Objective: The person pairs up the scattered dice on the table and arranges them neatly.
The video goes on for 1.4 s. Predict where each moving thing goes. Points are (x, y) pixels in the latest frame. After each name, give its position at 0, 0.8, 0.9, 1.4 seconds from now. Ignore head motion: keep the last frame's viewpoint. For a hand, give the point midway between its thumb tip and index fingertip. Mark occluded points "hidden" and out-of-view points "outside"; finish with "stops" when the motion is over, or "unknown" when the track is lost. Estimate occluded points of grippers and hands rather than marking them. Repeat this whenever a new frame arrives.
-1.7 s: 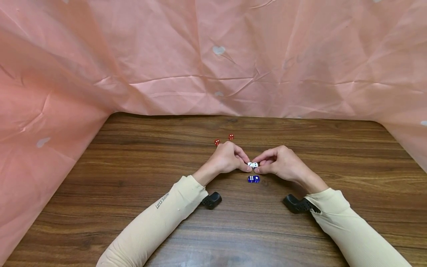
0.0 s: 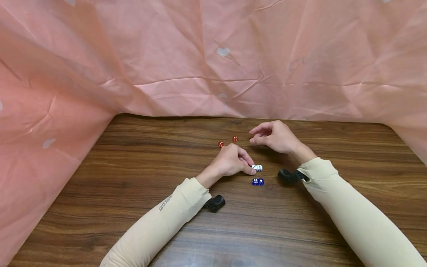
right hand: (254, 138) (239, 136) (238, 136) unknown

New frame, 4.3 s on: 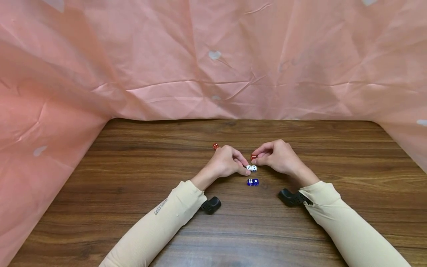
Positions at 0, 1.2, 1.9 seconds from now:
left hand: (253, 171) (250, 163) unknown

